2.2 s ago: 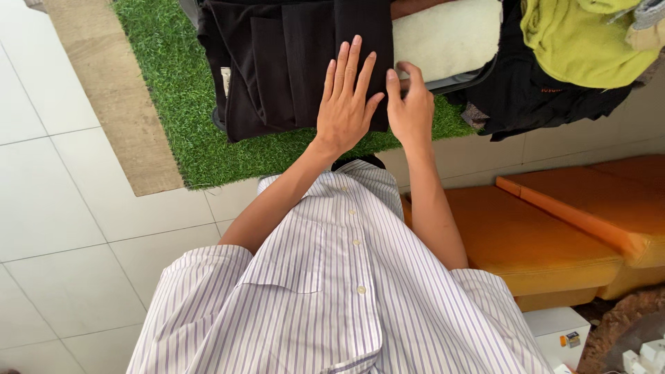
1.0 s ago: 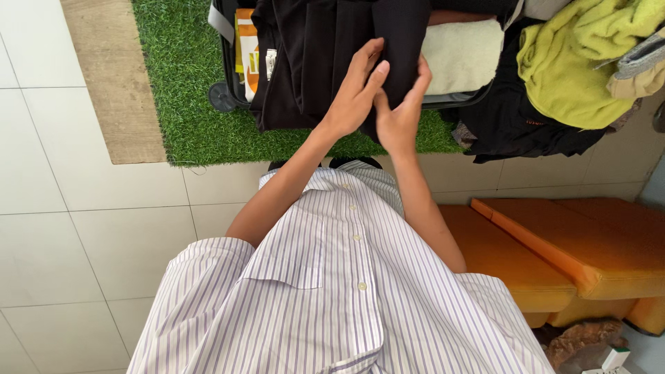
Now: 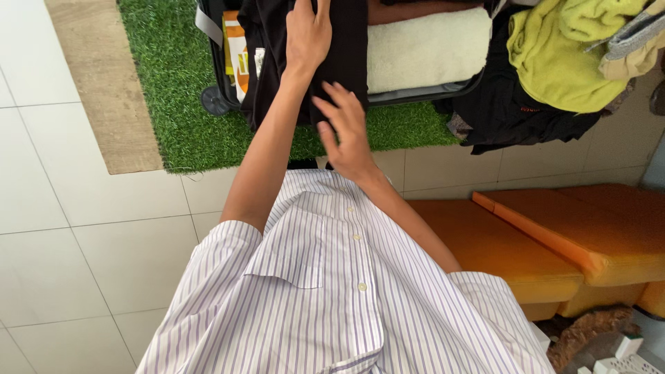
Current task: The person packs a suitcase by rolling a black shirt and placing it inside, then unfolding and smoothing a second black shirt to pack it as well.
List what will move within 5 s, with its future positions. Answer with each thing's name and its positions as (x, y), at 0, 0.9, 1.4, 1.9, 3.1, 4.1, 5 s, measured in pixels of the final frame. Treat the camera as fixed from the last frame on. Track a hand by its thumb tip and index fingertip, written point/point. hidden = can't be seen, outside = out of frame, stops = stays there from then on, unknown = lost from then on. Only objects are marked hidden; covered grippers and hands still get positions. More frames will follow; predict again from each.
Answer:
plain dark black shirt: (322, 60) (331, 62) (337, 69) (342, 68) (323, 59) (281, 53) (281, 55)
right hand: (318, 126)/(321, 98) (325, 131)/(374, 83) (359, 138)/(364, 143) (356, 140)/(363, 144) (337, 81)/(345, 57) (260, 10)/outside (273, 6)/outside

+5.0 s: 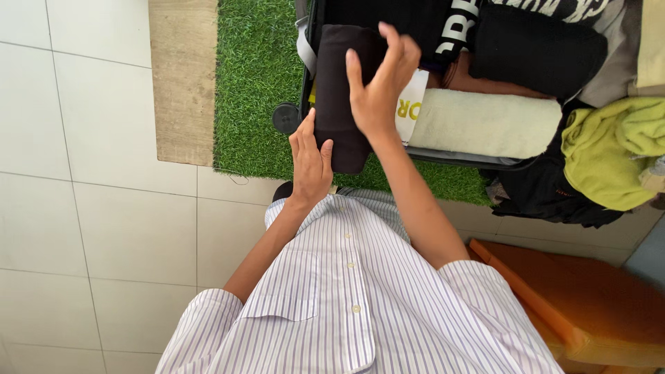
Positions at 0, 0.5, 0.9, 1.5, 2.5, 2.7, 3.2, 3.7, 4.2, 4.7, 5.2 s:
plain dark black shirt: (344, 99) (343, 97) (398, 77) (450, 27) (451, 2) (452, 2) outside (466, 3) outside outside (456, 6)
small rolled black garment: (538, 50) (538, 50) (538, 50) (538, 50) (538, 50) (538, 50) (533, 48) (527, 52) (521, 41) (521, 41) (527, 42)
left hand: (329, 141)/(312, 113) (326, 143)/(311, 115) (374, 130)/(358, 94) (432, 47)/(417, 14) (438, 52)/(423, 3) (440, 58)/(427, 3) (478, 7)/outside (478, 41)/outside (527, 8)/outside (526, 3)/outside (505, 31)/(532, 6)
right hand: (349, 55)/(383, 29) (353, 100)/(370, 74) (413, 85)/(430, 51) (474, 9)/outside outside outside (482, 38)/outside (488, 69)/(508, 9) (574, 23)/outside (595, 6)/outside (546, 55)/(585, 1)

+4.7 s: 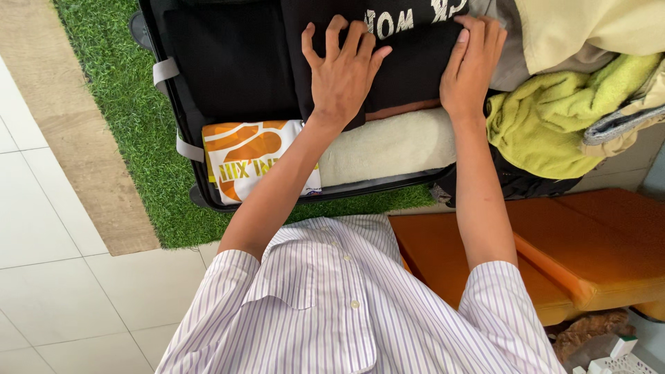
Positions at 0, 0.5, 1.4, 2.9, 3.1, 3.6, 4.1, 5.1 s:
plain dark black shirt: (320, 52) (321, 67) (321, 67) (329, 71) (328, 68) (329, 61) (327, 62) (330, 66)
small rolled black garment: (416, 66) (417, 71) (426, 77) (433, 78) stops
left hand: (389, 47)/(365, 42) (377, 79)/(389, 55) (394, 125)/(397, 77) (367, 139)/(358, 100) (366, 139)/(358, 102) (361, 139)/(360, 102) (363, 140)/(360, 104) (341, 143)/(337, 138)
right hand: (464, 30)/(456, 19) (433, 86)/(445, 34) (426, 105)/(435, 54) outside/(332, 8) outside/(337, 15) outside/(344, 7) (285, 39)/outside (289, 22)/outside

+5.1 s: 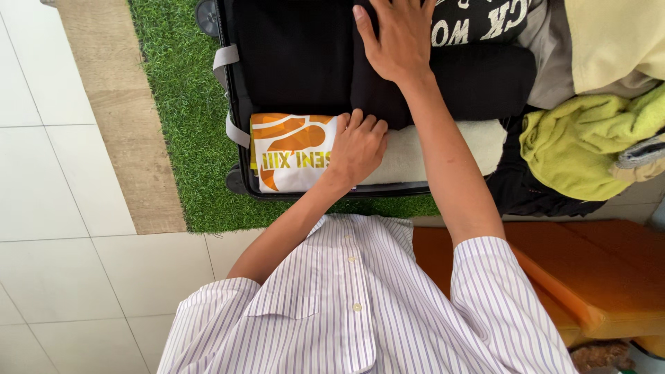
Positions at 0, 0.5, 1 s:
plain dark black shirt: (384, 60) (394, 58) (408, 60)
left hand: (384, 135)/(381, 130) (379, 164)/(374, 165) (364, 187)/(367, 176)
right hand: (357, 12)/outside (369, 96)/(380, 56) (367, 176)/(372, 150)

